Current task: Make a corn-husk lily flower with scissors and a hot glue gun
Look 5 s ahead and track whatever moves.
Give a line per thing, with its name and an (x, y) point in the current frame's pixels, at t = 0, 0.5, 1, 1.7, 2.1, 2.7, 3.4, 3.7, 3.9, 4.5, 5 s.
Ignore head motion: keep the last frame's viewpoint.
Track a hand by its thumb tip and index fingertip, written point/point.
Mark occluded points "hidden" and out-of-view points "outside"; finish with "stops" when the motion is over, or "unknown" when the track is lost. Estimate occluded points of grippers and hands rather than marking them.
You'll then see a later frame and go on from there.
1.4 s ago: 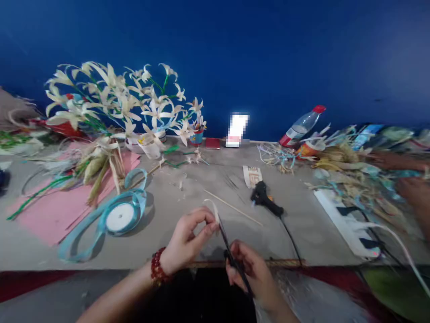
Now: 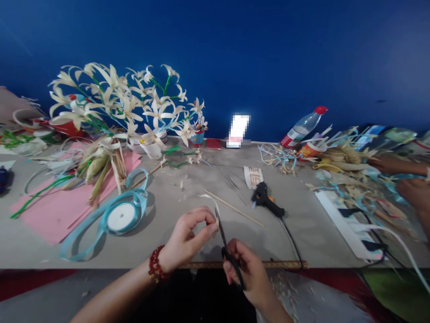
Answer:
black-handled scissors: (226, 245) (235, 215) (239, 214) (227, 243) (226, 244) (226, 242) (227, 243) (227, 243) (229, 239) (234, 226) (236, 211)
small pale corn-husk petal: (216, 218) (216, 227) (212, 220) (208, 212) (205, 209) (205, 207) (207, 207) (207, 207) (206, 207) (206, 209) (213, 219)
left hand: (217, 224)/(213, 236) (214, 228)/(213, 236) (215, 221)/(213, 218) (214, 215)/(209, 218) (212, 212)/(207, 215) (213, 210)/(206, 215) (214, 211)/(208, 216) (213, 211)/(209, 216) (213, 210)/(209, 216) (211, 210)/(207, 214) (212, 216)/(212, 216)
right hand: (220, 258)/(231, 263) (218, 231)/(225, 221) (218, 223)/(226, 218) (223, 261)/(230, 251) (222, 261)/(229, 250) (219, 258)/(232, 252) (219, 259)/(232, 254) (220, 258)/(235, 253) (222, 248)/(236, 250) (225, 236)/(230, 230) (217, 225)/(227, 216)

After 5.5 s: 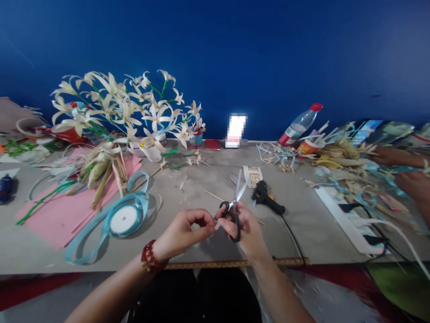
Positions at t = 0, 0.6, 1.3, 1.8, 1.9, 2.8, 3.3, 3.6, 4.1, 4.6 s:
black-handled scissors: (233, 207) (218, 236) (224, 236) (224, 236) (224, 237) (225, 237) (226, 224) (225, 223) (215, 223) (215, 223)
small pale corn-husk petal: (217, 225) (209, 211) (210, 211) (210, 211) (210, 212) (210, 214) (208, 215) (208, 214) (216, 213) (207, 195)
left hand: (217, 228)/(213, 232) (213, 216)/(210, 220) (214, 218)/(211, 222) (215, 218)/(212, 222) (215, 217)/(212, 221) (214, 217)/(210, 224) (211, 220)/(208, 225) (212, 218)/(207, 221) (213, 216)/(211, 214) (201, 194)/(203, 199)
right hand: (218, 219)/(224, 213) (211, 250)/(223, 249) (219, 244)/(232, 244) (220, 244)/(234, 246) (220, 243)/(234, 247) (220, 245)/(235, 250) (230, 232)/(235, 227) (230, 230)/(234, 223) (222, 219)/(222, 212) (210, 193)/(210, 198)

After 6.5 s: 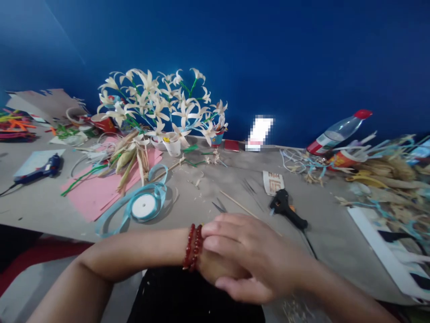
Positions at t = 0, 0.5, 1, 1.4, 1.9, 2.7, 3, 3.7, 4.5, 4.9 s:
small pale corn-husk petal: hidden (238, 281) (236, 233) (234, 201) (226, 196) (228, 202) (229, 201) (233, 200) stops
left hand: (237, 241)/(229, 246) (242, 277)/(237, 276) unknown

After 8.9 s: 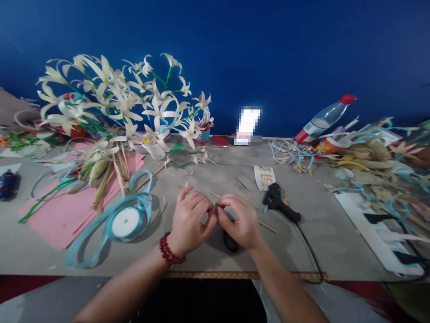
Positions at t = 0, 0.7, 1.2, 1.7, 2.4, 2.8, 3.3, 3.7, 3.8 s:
small pale corn-husk petal: (216, 207) (217, 210) (216, 213) (216, 213) (220, 219) (223, 204) (223, 207) (220, 210) (220, 210)
left hand: (213, 208)/(213, 214) (212, 209)/(213, 215) (210, 208)/(211, 214) (213, 210)/(212, 220) (219, 218)/(217, 228) (220, 214)/(223, 204) (220, 209)/(220, 213) stops
right hand: (220, 210)/(217, 209) (222, 207)/(220, 210) (223, 209)/(220, 209) (224, 216)/(216, 212) (221, 214)/(224, 215) (225, 203)/(232, 209) (227, 207)/(224, 198) (225, 209)/(220, 210) (225, 209)/(219, 211)

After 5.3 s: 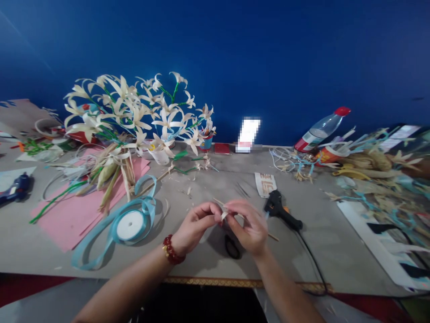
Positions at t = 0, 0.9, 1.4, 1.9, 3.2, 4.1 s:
small pale corn-husk petal: (224, 215) (226, 215) (205, 198) (194, 176) (187, 187) hidden
left hand: (222, 216)/(220, 220) (222, 219)/(220, 223) (202, 200)/(202, 205) (191, 174)/(192, 178) (186, 182)/(188, 184) (175, 177)/(180, 176)
right hand: (230, 214)/(225, 211) (235, 212)/(231, 211) (243, 202)/(241, 201) (250, 204)/(247, 203) (248, 207)/(244, 208) (244, 206)/(241, 205)

